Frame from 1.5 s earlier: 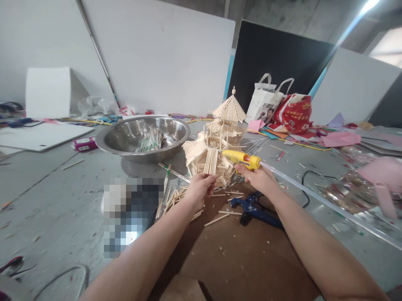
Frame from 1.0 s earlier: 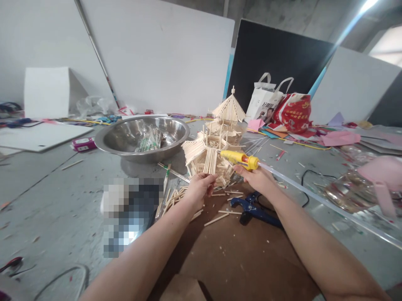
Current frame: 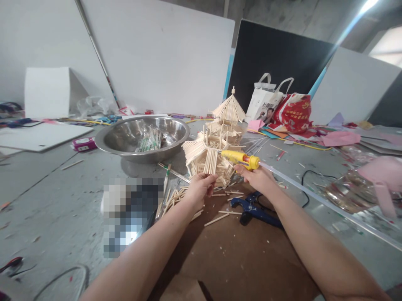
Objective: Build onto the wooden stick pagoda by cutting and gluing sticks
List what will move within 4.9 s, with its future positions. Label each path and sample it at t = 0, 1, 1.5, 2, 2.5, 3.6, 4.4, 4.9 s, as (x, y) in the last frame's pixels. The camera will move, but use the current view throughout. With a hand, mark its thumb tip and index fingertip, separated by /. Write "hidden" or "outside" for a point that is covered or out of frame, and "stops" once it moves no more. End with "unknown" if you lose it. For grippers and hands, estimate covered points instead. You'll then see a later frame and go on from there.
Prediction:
yellow hot glue gun: (241, 159) (241, 159) (248, 159) (255, 158) (257, 158) (257, 159) (244, 158) (241, 158)
short wooden stick: (230, 212) (230, 212) (230, 212) (230, 212) (232, 208) (241, 185) (218, 166) (218, 164)
left hand: (219, 176)/(214, 181) (219, 177)/(214, 180) (220, 193)/(218, 195) (225, 210)/(223, 209) (224, 205)/(222, 209) (240, 194)/(235, 204) (222, 176)/(218, 184) (221, 175)/(215, 182)
right hand: (236, 166)/(239, 176) (236, 166)/(242, 179) (243, 167)/(246, 176) (249, 166)/(251, 174) (251, 165)/(251, 172) (247, 169)/(245, 168) (239, 167)/(245, 174) (236, 166)/(239, 168)

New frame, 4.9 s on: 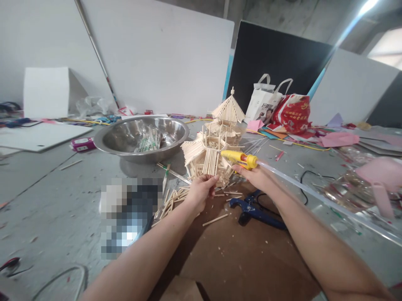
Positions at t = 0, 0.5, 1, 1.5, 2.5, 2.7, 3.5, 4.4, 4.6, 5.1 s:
yellow hot glue gun: (240, 159) (239, 159) (240, 159) (246, 161) (241, 169) (241, 169) hidden (242, 159) stops
right hand: (235, 167)/(237, 169) (235, 166)/(237, 165) (234, 166)/(237, 165) (242, 170)/(245, 178) (235, 177)/(234, 171) (235, 178)/(233, 172) unknown

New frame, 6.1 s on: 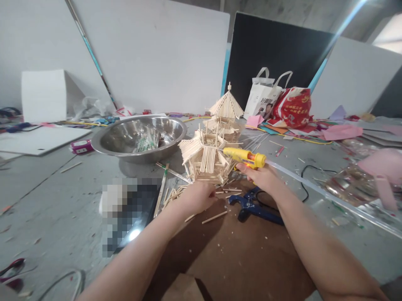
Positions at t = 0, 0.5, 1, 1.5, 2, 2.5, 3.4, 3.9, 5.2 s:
yellow hot glue gun: (246, 156) (249, 156) (250, 157) (270, 152) (283, 169) (269, 168) (278, 185) stops
short wooden stick: (214, 217) (220, 216) (226, 192) (220, 179) (209, 199) (191, 200) hidden hidden hidden
left hand: (216, 200)/(214, 202) (216, 222)/(213, 222) (221, 199)/(223, 202) (217, 189)/(212, 193) (209, 212)/(205, 215) (190, 208)/(190, 207) (182, 208)/(184, 205) (181, 204)/(181, 206) (186, 210)/(183, 213)
right hand: (239, 165)/(241, 171) (242, 166)/(243, 171) (244, 166)/(246, 173) (262, 156)/(264, 161) (276, 163)/(276, 168) (269, 167)/(274, 171) (214, 194)/(211, 192) (205, 199)/(200, 197) (220, 217)/(217, 216)

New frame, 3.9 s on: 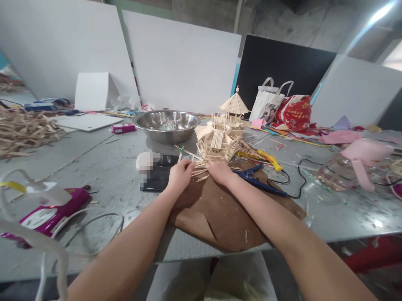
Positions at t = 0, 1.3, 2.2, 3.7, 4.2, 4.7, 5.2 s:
blue cutting pliers: (253, 178) (253, 178) (253, 178) (253, 178) (253, 178) (250, 178) (233, 177)
long wooden stick: hidden (210, 171) (211, 170) (219, 161) (219, 160) (207, 156) (209, 158)
left hand: (194, 164)/(193, 168) (199, 162)/(196, 167) (209, 174)/(209, 170) (216, 185)/(211, 192) (217, 186)/(215, 191) (211, 175)/(207, 183) (212, 179)/(207, 187)
right hand: (211, 168)/(207, 168) (222, 178)/(219, 179) (219, 178)/(218, 180) (213, 181)/(211, 182) (211, 181)/(213, 184) (249, 182)/(254, 176) (239, 185)/(236, 176)

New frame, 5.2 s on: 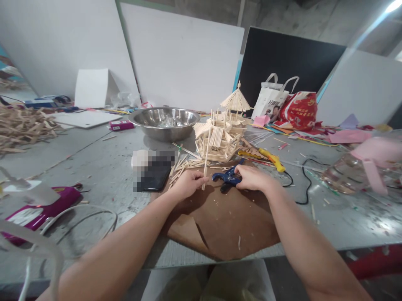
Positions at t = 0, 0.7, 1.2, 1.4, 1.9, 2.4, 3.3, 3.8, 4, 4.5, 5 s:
blue cutting pliers: (232, 177) (223, 181) (225, 175) (227, 167) (223, 172) (223, 173) (224, 173) (223, 173) (223, 173) (221, 172) (219, 172)
long wooden stick: (207, 156) (209, 159) (203, 152) (205, 154) (215, 156) (217, 156) (219, 157) (219, 158) (219, 158) (216, 158) (214, 157)
right hand: (239, 186)/(236, 176) (227, 200)/(223, 166) (236, 183)/(234, 176) (234, 178)/(231, 167) (232, 182)/(222, 165) (231, 183)/(222, 168) (232, 182)/(222, 168) (232, 183)/(222, 169) (231, 183)/(222, 171) (228, 182)/(224, 174) (225, 181)/(226, 178)

